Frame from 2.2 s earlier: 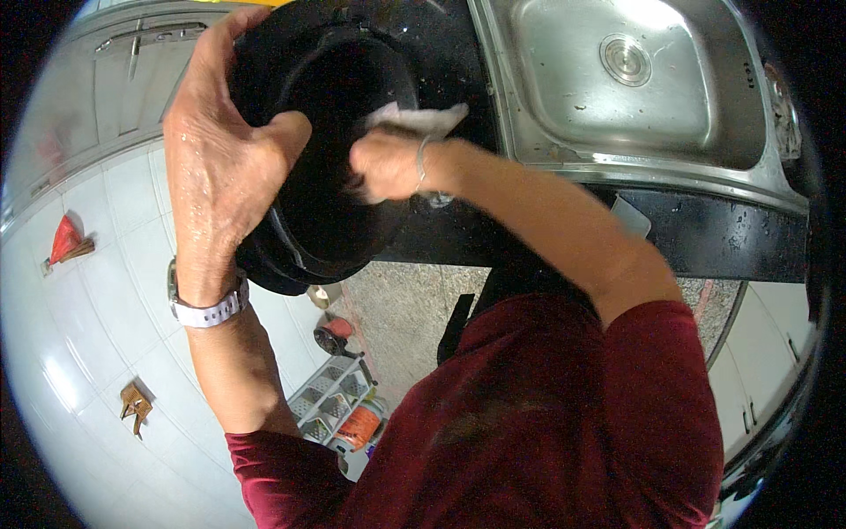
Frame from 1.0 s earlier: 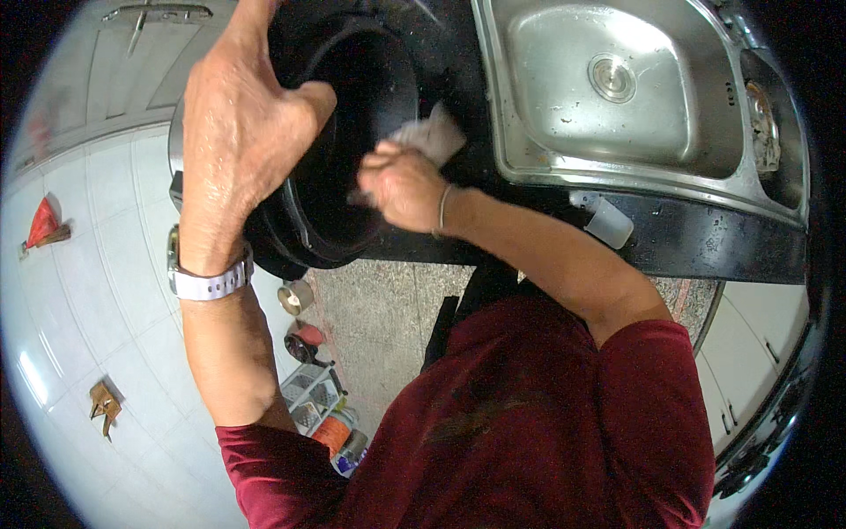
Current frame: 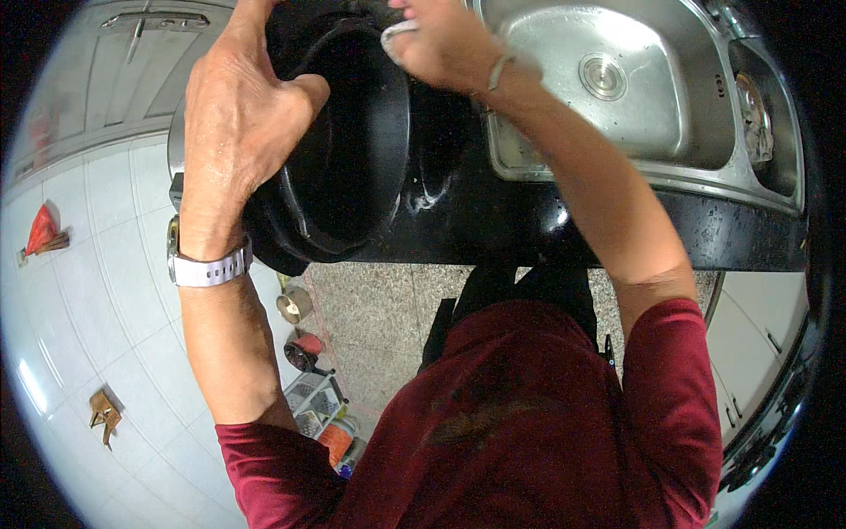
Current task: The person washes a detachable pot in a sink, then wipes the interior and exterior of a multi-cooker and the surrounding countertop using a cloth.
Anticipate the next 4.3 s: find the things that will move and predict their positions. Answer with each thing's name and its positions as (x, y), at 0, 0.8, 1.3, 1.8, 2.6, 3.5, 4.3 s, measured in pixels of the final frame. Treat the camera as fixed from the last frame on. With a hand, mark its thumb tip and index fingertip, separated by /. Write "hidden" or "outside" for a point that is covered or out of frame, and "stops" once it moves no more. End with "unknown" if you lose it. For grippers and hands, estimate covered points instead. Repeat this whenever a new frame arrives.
black and silver multi-cooker: (307, 136) (316, 127) (306, 132) (314, 124) (310, 148) (297, 149) (324, 144)
grey-white cleaning cloth: (398, 40) (423, 204) (438, 139) (427, 176) (558, 158) (587, 152) (652, 62)
left hand: (319, 78)/outside (308, 87)/outside (307, 89)/outside (310, 76)/outside (194, 165)/(178, 41) (206, 174)/(186, 109) (238, 163)/(221, 112)
right hand: (397, 31)/(403, 24) (377, 246)/(342, 206) (434, 146)/(433, 138) (432, 152)/(435, 133) (588, 133)/(591, 114) (615, 133)/(617, 120) (669, 45)/(662, 35)

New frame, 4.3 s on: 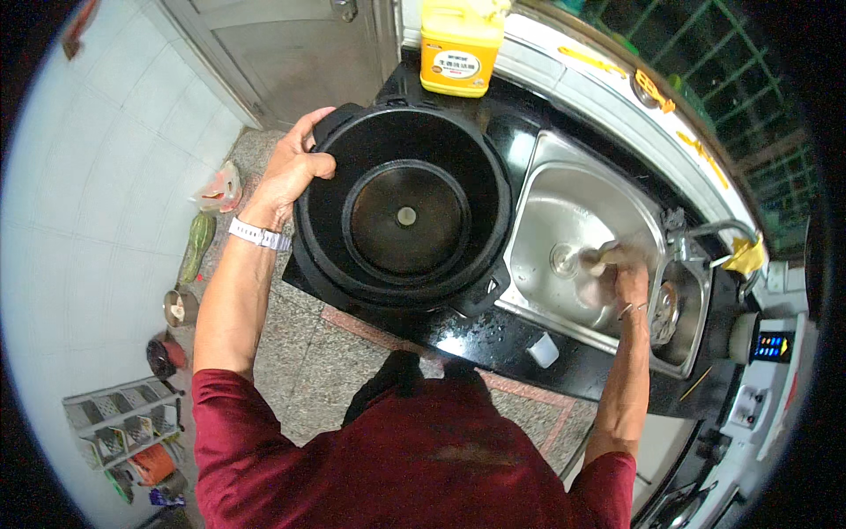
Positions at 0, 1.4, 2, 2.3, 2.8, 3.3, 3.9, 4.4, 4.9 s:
black and silver multi-cooker: (403, 212) (403, 208) (404, 206) (405, 205) (404, 207) (385, 241) (384, 275) (383, 283) (404, 281)
grey-white cleaning cloth: (608, 261) (447, 131) (404, 31) (417, 114) (366, 168) (338, 199) (370, 316) (400, 371) (348, 259)
left hand: (329, 169)/(339, 115) (348, 143)/(341, 118) (341, 140)/(335, 120) (341, 139)/(338, 120) (336, 161)/(334, 118) (292, 227)/(273, 150) (286, 281)/(237, 203) (286, 289)/(230, 220) (306, 282)/(264, 201)
right hand: (626, 254)/(624, 246) (460, 122)/(473, 105) (430, 30)/(432, 10) (425, 150)/(420, 134) (379, 204)/(379, 197) (369, 188)/(350, 180) (375, 313)/(378, 304) (399, 363)/(402, 352) (382, 279)/(374, 264)

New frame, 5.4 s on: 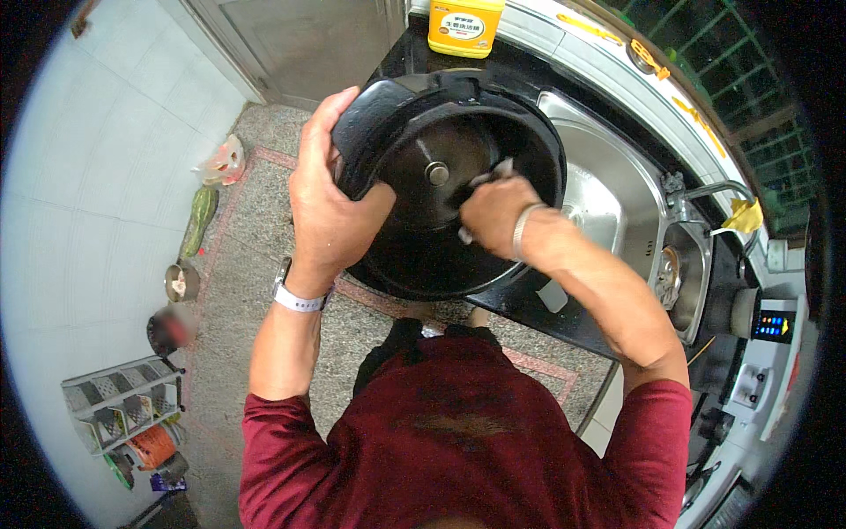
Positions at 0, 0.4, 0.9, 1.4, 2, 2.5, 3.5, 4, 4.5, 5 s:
black and silver multi-cooker: (447, 183) (464, 172) (469, 165) (474, 150) (490, 149) (487, 163) (478, 135) (458, 113) (450, 117) (451, 122)
grey-white cleaning cloth: (486, 185) (466, 219) (516, 207) (444, 156) (467, 191) (517, 160) (526, 182) (561, 295) (587, 330) (589, 357)
left hand: (372, 176)/(355, 88) (404, 166)/(390, 79) (403, 150)/(391, 66) (402, 134)/(383, 57) (414, 143)/(394, 63) (422, 148)/(409, 63) (414, 123)/(397, 45) (380, 86)/(358, 40) (375, 83)/(361, 54) (341, 66)/(312, 66)
right hand: (481, 226)/(486, 224) (473, 229)/(467, 215) (533, 215)/(519, 193) (449, 182)/(433, 158) (471, 204)/(489, 176) (530, 183)/(518, 160) (506, 211)/(497, 195) (577, 310)/(546, 273) (584, 325)/(585, 306) (588, 363)/(586, 340)

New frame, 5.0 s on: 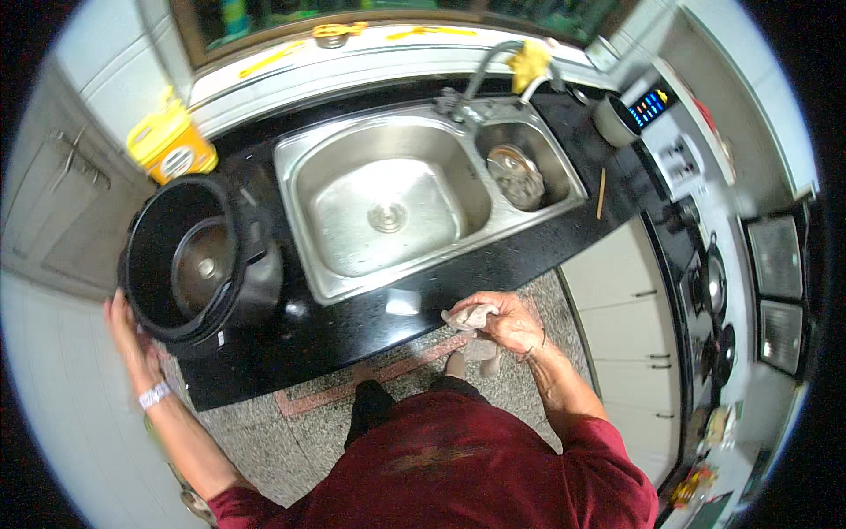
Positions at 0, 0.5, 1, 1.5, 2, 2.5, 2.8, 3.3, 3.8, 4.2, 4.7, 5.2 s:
grey-white cleaning cloth: (473, 324) (585, 316) (592, 258) (563, 198) (533, 199) (531, 204) (534, 200) (528, 176) (525, 146) (524, 147) (533, 149) (532, 146)
faucet lever handle: (481, 127) (481, 127) (481, 127) (481, 127) (481, 127) (491, 116) (495, 118) stops
left hand: (120, 292)/(112, 298) (364, 296)/(359, 283) (494, 264)/(494, 252) (511, 214)/(503, 210) (528, 182)/(528, 181) (525, 194)/(520, 191) (527, 187)/(521, 185) (510, 156)/(514, 152) (512, 137)/(518, 135) (509, 137)/(516, 136) (520, 126)/(529, 128) (523, 134)/(532, 135)
right hand: (478, 329)/(457, 314) (590, 314)/(582, 299) (598, 258)/(588, 241) (565, 188)/(555, 177) (535, 175)/(525, 169) (484, 111)/(476, 101) (481, 115)/(475, 115) (501, 125)/(491, 123) (535, 138)/(523, 135) (535, 142)/(521, 134) (525, 127)/(512, 122) (529, 124)/(515, 125)

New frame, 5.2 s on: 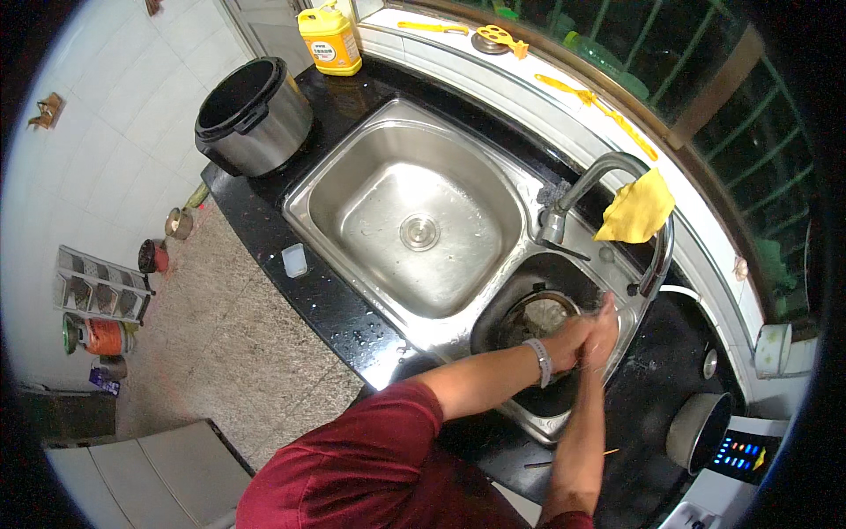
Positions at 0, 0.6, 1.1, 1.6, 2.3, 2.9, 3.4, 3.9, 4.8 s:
grey-white cleaning cloth: (590, 331) (584, 329) (585, 320) (583, 335) (584, 321) hidden hidden hidden (302, 191)
left hand: (597, 309)/(605, 322) (595, 289)/(607, 314) (567, 297)/(581, 305) (589, 316)/(601, 327) (576, 287)/(586, 275) (589, 269)/(592, 266) (588, 282)/(587, 268) (520, 312)/(513, 306) (286, 192)/(289, 193)
right hand: (606, 303)/(605, 294) (596, 307)/(595, 296) (601, 297)/(591, 305) (598, 307)/(594, 298) (582, 319)/(587, 318) (589, 312)/(589, 316) (570, 322)/(579, 312) (516, 320)/(523, 293) (302, 195)/(305, 182)

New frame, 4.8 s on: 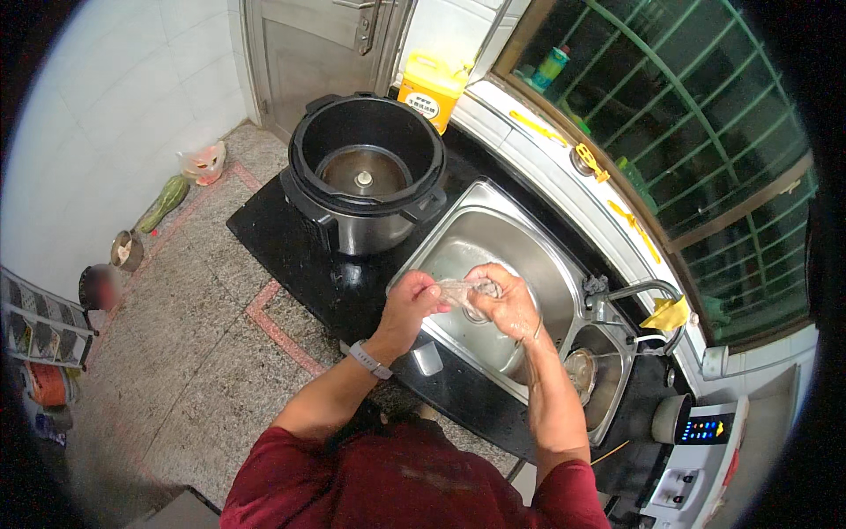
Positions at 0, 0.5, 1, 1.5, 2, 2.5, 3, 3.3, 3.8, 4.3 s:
grey-white cleaning cloth: (465, 294) (472, 203) (451, 196) (433, 199) (436, 190) (453, 195) (442, 200) (452, 189) (453, 179) (460, 177)
left hand: (436, 289)/(436, 289) (426, 251)/(430, 250) (421, 241)/(428, 239) (421, 230)/(427, 229) (429, 220)/(434, 212) (430, 220)/(430, 215) (428, 223)/(432, 217) (429, 221)/(433, 220) (430, 226)/(434, 232) (431, 224)/(433, 230)
right hand: (471, 299)/(469, 284) (483, 219)/(477, 203) (457, 203)/(449, 192) (443, 202)/(433, 192) (447, 215)/(437, 210) (458, 209)/(442, 176) (438, 214)/(428, 185) (454, 188)/(450, 165) (464, 179)/(461, 162) (467, 172)/(470, 161)

